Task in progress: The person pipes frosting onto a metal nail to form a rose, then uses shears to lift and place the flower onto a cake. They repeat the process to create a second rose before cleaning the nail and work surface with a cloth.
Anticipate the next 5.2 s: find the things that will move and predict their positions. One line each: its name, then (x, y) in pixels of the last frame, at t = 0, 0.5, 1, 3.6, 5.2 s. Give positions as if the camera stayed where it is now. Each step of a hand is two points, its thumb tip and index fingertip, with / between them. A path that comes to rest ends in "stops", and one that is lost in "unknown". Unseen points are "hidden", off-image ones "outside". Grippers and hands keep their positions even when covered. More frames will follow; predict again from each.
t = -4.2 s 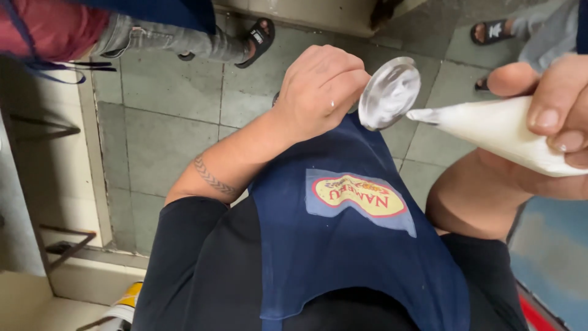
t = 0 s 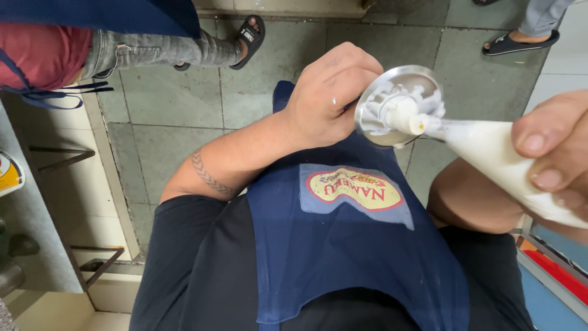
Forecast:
metal flower nail: (400, 105) (395, 114) (391, 115) (397, 117) (377, 64)
piping bag of white frosting: hidden hidden (493, 167) (516, 155) hidden
white frosting rose: (404, 116) (396, 130) (395, 128) (403, 137) (380, 62)
left hand: (380, 99)/(381, 84) (374, 108)/(382, 88) (372, 108)/(378, 91) (381, 109)/(387, 91) (356, 78)/(372, 61)

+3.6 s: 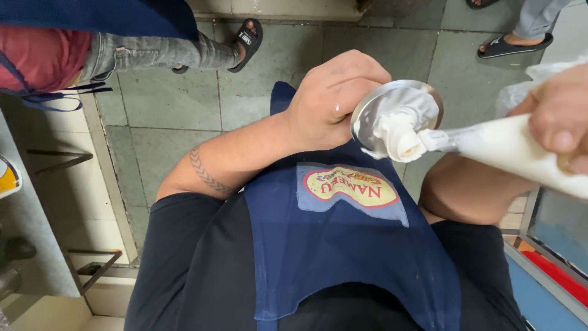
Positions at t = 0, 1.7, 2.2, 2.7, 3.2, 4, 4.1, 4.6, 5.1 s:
metal flower nail: (397, 118) (376, 66) (393, 85) (393, 85) (396, 97) (394, 104) (396, 108) (394, 114) (397, 122)
piping bag of white frosting: (514, 154) hidden hidden (509, 148) (483, 150) (486, 165) (482, 163) (493, 145) (498, 165)
white frosting rose: (402, 137) (379, 64) (405, 85) (406, 80) (402, 96) (402, 113) (394, 116) (393, 127) (391, 142)
left hand: (380, 110)/(387, 91) (356, 79)/(372, 62) (371, 97)/(378, 84) (371, 100)/(382, 83) (373, 108)/(386, 89) (368, 112)/(384, 98) (369, 112)/(386, 99) (371, 119)/(392, 104) (361, 119)/(394, 107)

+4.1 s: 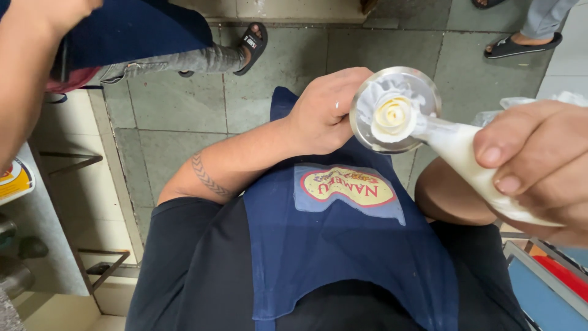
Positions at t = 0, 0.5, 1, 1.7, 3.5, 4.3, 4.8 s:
metal flower nail: (395, 109) (393, 115) (397, 123) (396, 129) (221, 45) outside outside
piping bag of white frosting: (482, 164) (493, 147) (499, 167) (501, 161) hidden hidden hidden
white frosting rose: (393, 118) (393, 128) (391, 144) (390, 150) (194, 16) outside outside
left hand: (369, 114)/(385, 100) (371, 120)/(391, 106) (361, 120)/(393, 109) (373, 122)/(404, 114) (222, 55)/(219, 30) outside outside
right hand: (548, 193)/(526, 198) outside/(562, 171) outside/(580, 193) outside outside outside outside

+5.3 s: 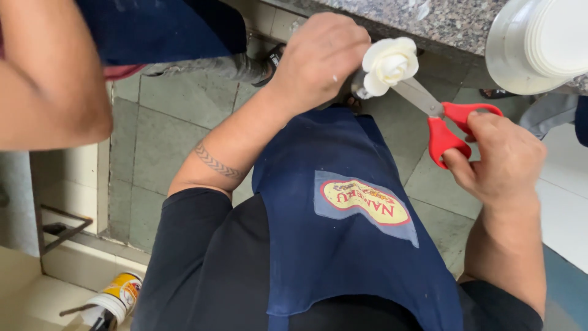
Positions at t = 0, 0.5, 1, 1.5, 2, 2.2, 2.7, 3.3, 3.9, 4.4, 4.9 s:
metal flower nail: (362, 85) (333, 102) (355, 87) (351, 89) (292, 97) (271, 94) (293, 15) outside stops
white frosting rose: (390, 65) hidden hidden hidden outside outside hidden hidden hidden hidden hidden
red-handled scissors: (439, 113) (562, 125) outside outside outside outside stops
left hand: (357, 64)/(369, 48) (316, 102)/(323, 97) (338, 88)/(348, 81) (332, 92)/(340, 84) (284, 107)/(289, 96) (266, 105)/(272, 96) (286, 31)/(290, 12) outside outside outside outside
right hand: (443, 141)/(470, 116) (560, 158)/outside outside outside (436, 23)/(435, 11) (382, 56)/(380, 48) (368, 96)/(367, 89) (365, 24)/(366, 12) (367, 29)/(369, 14) stops

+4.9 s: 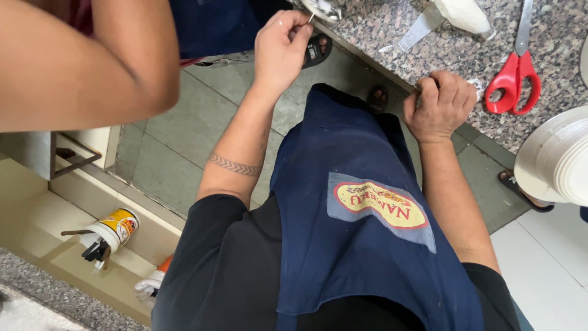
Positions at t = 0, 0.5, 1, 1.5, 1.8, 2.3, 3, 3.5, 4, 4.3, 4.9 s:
metal flower nail: (322, 8) (327, 2) (318, 10) (316, 2) (323, 8) (319, 6) (319, 5) outside outside (309, 1) outside
left hand: (308, 26)/(306, 23) (306, 14)/(306, 14) (301, 18)/(300, 24) (302, 6)/(302, 21) (305, 9)/(306, 22) (300, 10)/(306, 25) (300, 4)/(299, 11) outside/(304, 2) outside/(308, 18) (296, 14)/(300, 19) outside/(300, 1)

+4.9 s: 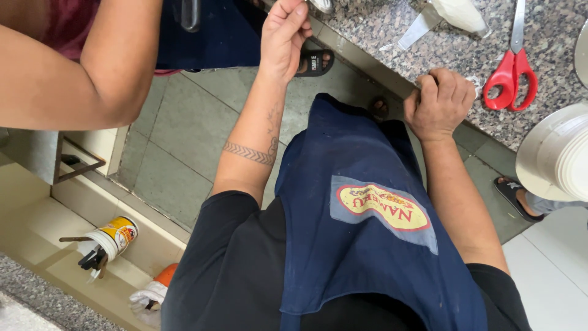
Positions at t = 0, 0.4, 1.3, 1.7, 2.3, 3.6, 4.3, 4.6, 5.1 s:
metal flower nail: (320, 4) outside (316, 11) (292, 59) (283, 96) (266, 207) (226, 230) (235, 219) (246, 203)
left hand: (302, 8)/(301, 9) outside/(301, 8) (302, 20)/(309, 33) (284, 71)/(280, 67) (272, 105)/(284, 105) (266, 208)/(270, 211) (229, 230)/(231, 230) (238, 220)/(240, 223) (251, 205)/(251, 204)
right hand: (421, 90)/(423, 80) (422, 89)/(423, 81) (419, 90)/(420, 81) (421, 98)/(420, 87) (380, 146)/(387, 133) (384, 239)/(383, 238) (341, 246)/(342, 240) (346, 238)/(347, 232) (373, 201)/(371, 196)

